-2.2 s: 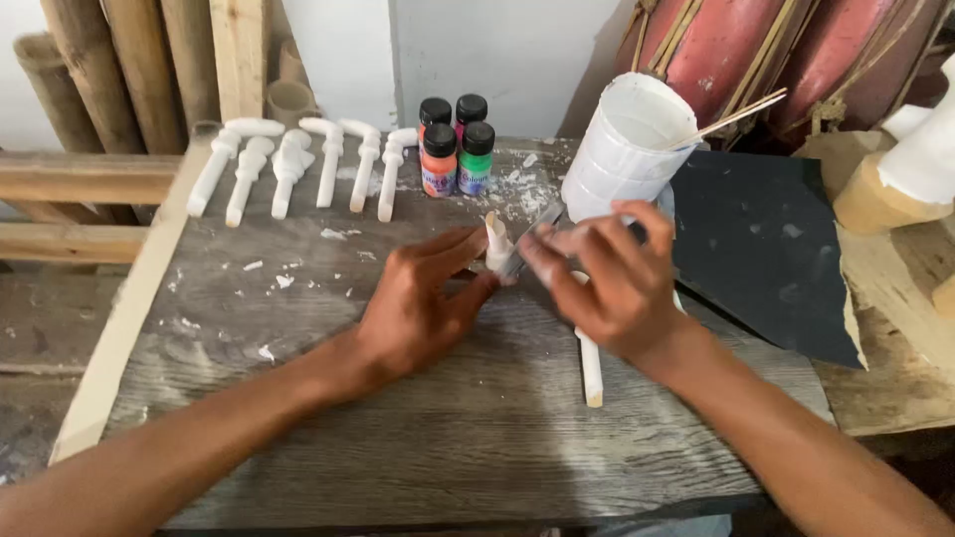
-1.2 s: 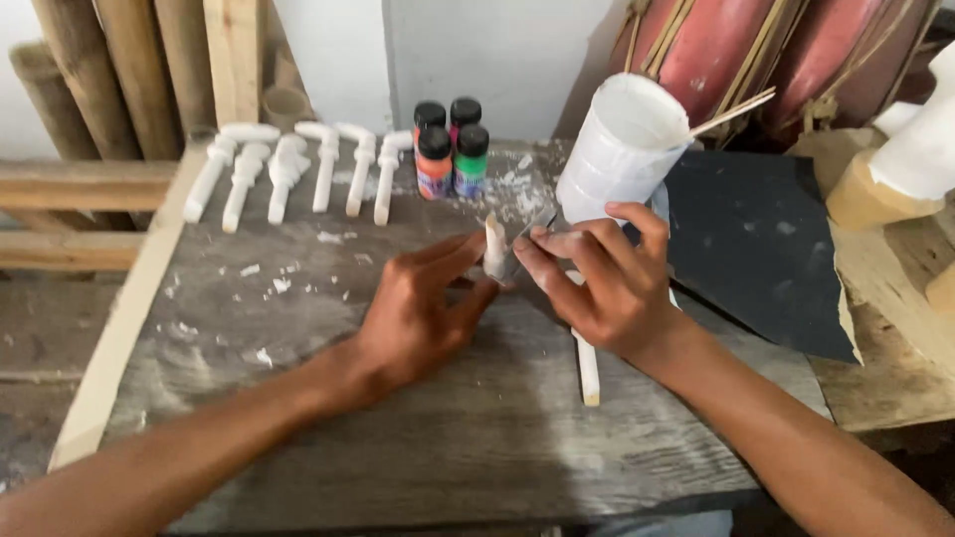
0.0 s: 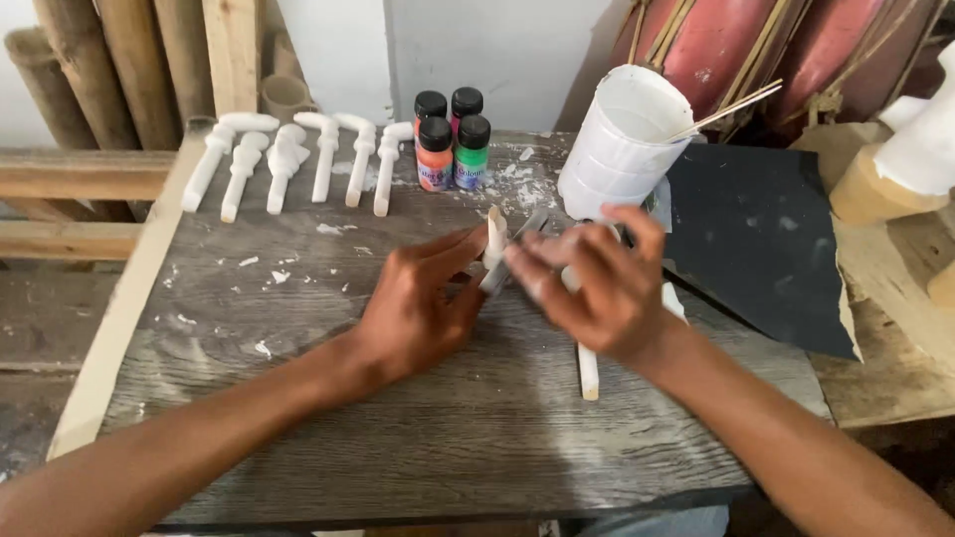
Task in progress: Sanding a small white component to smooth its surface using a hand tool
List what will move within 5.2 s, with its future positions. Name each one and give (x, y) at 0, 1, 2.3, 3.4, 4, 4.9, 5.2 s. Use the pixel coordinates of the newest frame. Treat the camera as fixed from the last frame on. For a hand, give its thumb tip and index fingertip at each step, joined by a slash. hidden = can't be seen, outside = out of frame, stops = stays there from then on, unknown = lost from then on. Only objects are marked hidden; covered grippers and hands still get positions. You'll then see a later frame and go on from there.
small folded gray sandpaper: (512, 254) (517, 252) (509, 262) (528, 234) (507, 259) stops
left hand: (490, 274)/(512, 236) (493, 281)/(490, 254) (497, 281)/(480, 252) (505, 272)/(498, 236) (490, 272)/(473, 246) (487, 263)/(465, 245) (489, 275)/(475, 243)
right hand: (529, 239)/(517, 259) (531, 235)/(514, 256) (515, 256)/(510, 269) (542, 221)/(535, 240) (527, 242)/(513, 266) (518, 239)/(520, 262) (515, 243)/(516, 269)

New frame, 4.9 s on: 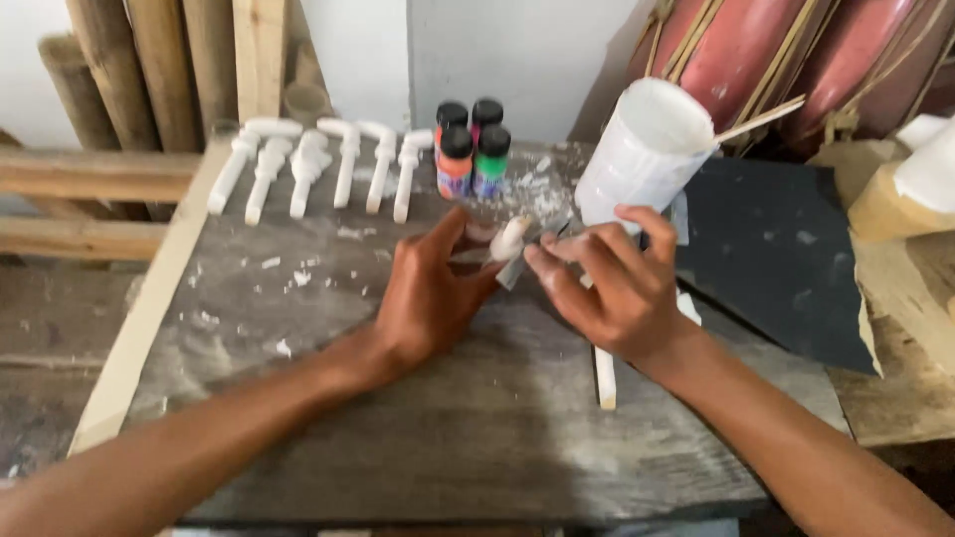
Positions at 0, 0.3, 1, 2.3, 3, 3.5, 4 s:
white carved puppet limb: (507, 242) (515, 245) (505, 248) (511, 241) (485, 214) (475, 217) (464, 228)
small folded gray sandpaper: (528, 254) (529, 257) (519, 263) (530, 249) (552, 249) (579, 247) (547, 242)
left hand: (509, 261)/(488, 242) (510, 273)/(498, 240) (515, 264)/(515, 235) (521, 265)/(522, 232) (498, 232)/(499, 202) (478, 232)/(491, 229) (483, 243)/(485, 231)
right hand: (544, 237)/(545, 260) (541, 241)/(541, 267) (540, 245)/(539, 272) (553, 235)/(540, 255) (578, 231)/(562, 237) (572, 257)/(599, 211) (557, 250)/(578, 258)

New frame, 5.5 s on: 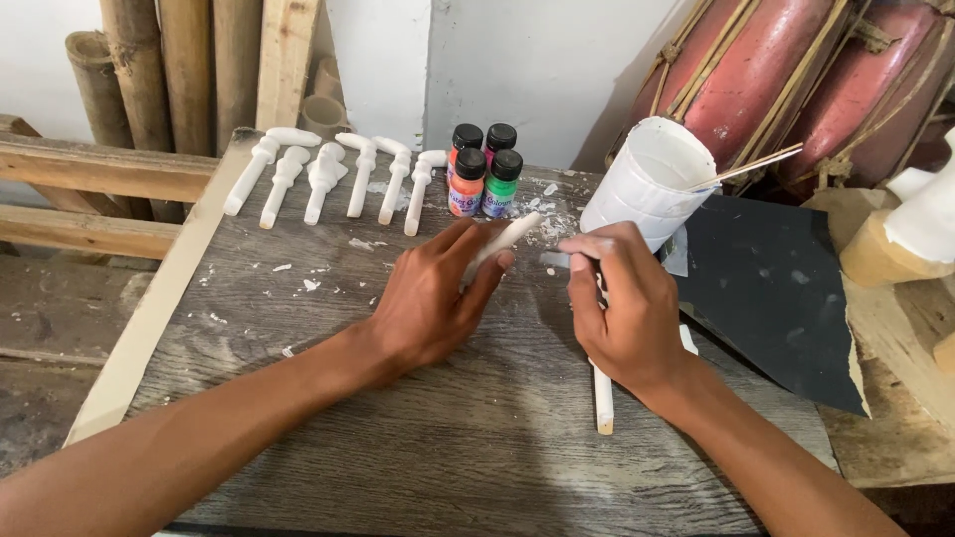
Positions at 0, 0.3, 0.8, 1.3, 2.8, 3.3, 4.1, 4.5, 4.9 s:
white carved puppet limb: (495, 248) (506, 266) (520, 279) (517, 286) (514, 283) (509, 272) stops
small folded gray sandpaper: (555, 260) (551, 250) (530, 275) (550, 253) (542, 250) (517, 263) (537, 238) (514, 254) (524, 231)
left hand: (505, 258)/(513, 232) (506, 294)/(515, 273) (517, 307)/(523, 290) (511, 301)/(517, 308) (514, 304)/(512, 305) (510, 291)/(512, 296) (511, 283)/(517, 285) (514, 285)/(513, 287) (508, 273)/(515, 280)
right hand: (581, 254)/(562, 242) (573, 253)/(559, 235) (525, 290)/(542, 286) (554, 257)/(563, 261) (553, 266)/(561, 260) (527, 276)/(532, 270) (551, 251)/(553, 246) (538, 274)/(533, 269) (543, 247)/(537, 239)

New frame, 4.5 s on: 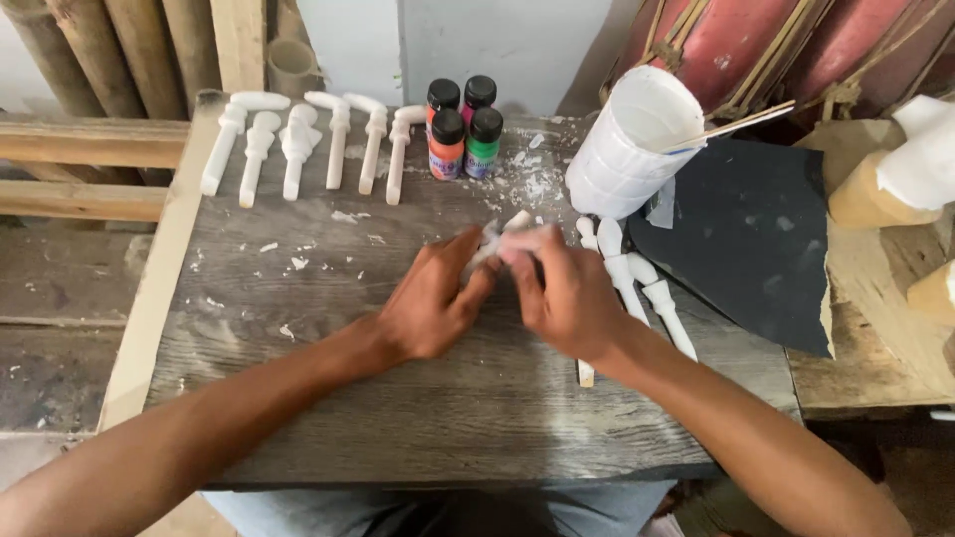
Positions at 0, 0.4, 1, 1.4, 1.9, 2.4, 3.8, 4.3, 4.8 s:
white carved puppet limb: (489, 248) (487, 243) (482, 237) (490, 244) (492, 250) (517, 245) (507, 248) (501, 241) (501, 233)
small folded gray sandpaper: (491, 236) (499, 214) (504, 203) (571, 180) (562, 209) (558, 220) (594, 247) (587, 247) (551, 258)
left hand: (493, 264)/(493, 262) (486, 253)/(495, 256) (485, 246)/(487, 262) (493, 251)/(494, 256) (501, 258)/(511, 246) (515, 289)/(531, 289) (508, 288)/(498, 223) (511, 272)/(503, 203) (512, 275)/(497, 207)
right hand: (514, 256)/(510, 248) (518, 230)/(512, 220) (521, 215)/(519, 204) (579, 198)/(575, 161) (554, 216)/(542, 190) (540, 230)/(521, 229) (530, 257)/(544, 223) (590, 257)/(554, 225) (568, 254)/(558, 251)

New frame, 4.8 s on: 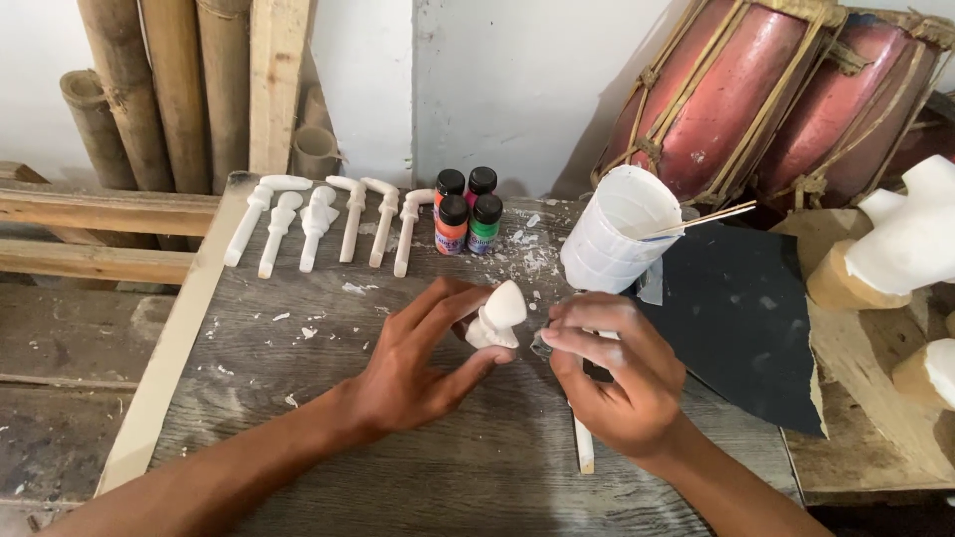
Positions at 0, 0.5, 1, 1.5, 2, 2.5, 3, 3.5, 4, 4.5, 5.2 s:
white carved puppet limb: (498, 316) (508, 341) (520, 354) (526, 363) (528, 362) (527, 343) (522, 343) (522, 346) (521, 332) stops
small folded gray sandpaper: (543, 342) (540, 326) (556, 313) (560, 313) (558, 314) (560, 309) (559, 305) (571, 293) (553, 321) stops
left hand: (508, 354)/(495, 293) (509, 375)/(499, 316) (520, 393)/(512, 329) (520, 396)/(523, 334) (522, 396)/(525, 335) (522, 389)/(521, 306) (507, 374)/(520, 322) (516, 379)/(529, 334) (515, 354)/(532, 356) (513, 359)/(538, 331) (504, 352)/(534, 323)
right hand: (559, 338)/(549, 336) (515, 372)/(524, 368) (539, 387)/(550, 375) (546, 378)/(559, 369) (549, 371)/(553, 374) (546, 366)/(544, 360) (541, 347)/(549, 353) (566, 318)/(570, 318) (565, 348)/(553, 335) (556, 347)/(561, 340) (568, 366)/(546, 347)

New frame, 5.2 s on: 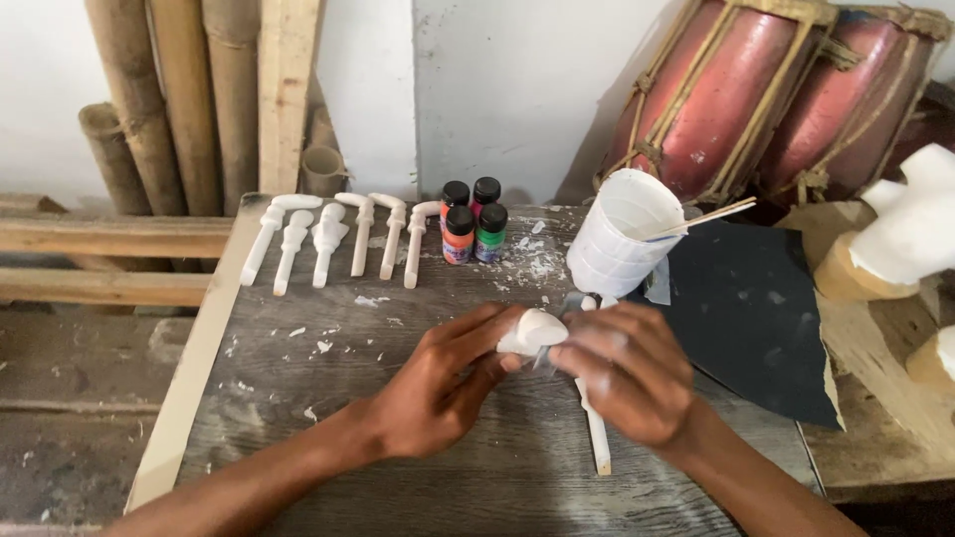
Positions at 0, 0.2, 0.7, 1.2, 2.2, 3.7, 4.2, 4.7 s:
white carved puppet limb: (531, 334) (529, 331) (516, 318) (525, 335) (537, 359) (501, 325) (500, 324) (504, 334)
small folded gray sandpaper: (560, 328) (560, 325) (587, 309) (601, 343) (608, 331) (580, 309) (552, 316) (529, 346)
left hand: (516, 356)/(544, 327) (517, 351)/(540, 317) (505, 345)/(518, 302) (520, 359)/(514, 317) (533, 419)/(529, 337) (497, 343)/(508, 298) (506, 343)/(509, 300) (509, 355)/(498, 326)
right hand: (579, 368)/(557, 351) (578, 353)/(559, 340) (604, 300)/(594, 302) (577, 344)/(574, 312) (572, 312)/(538, 327) (595, 292)/(587, 286) (543, 323)/(537, 301) (518, 349)/(526, 342)

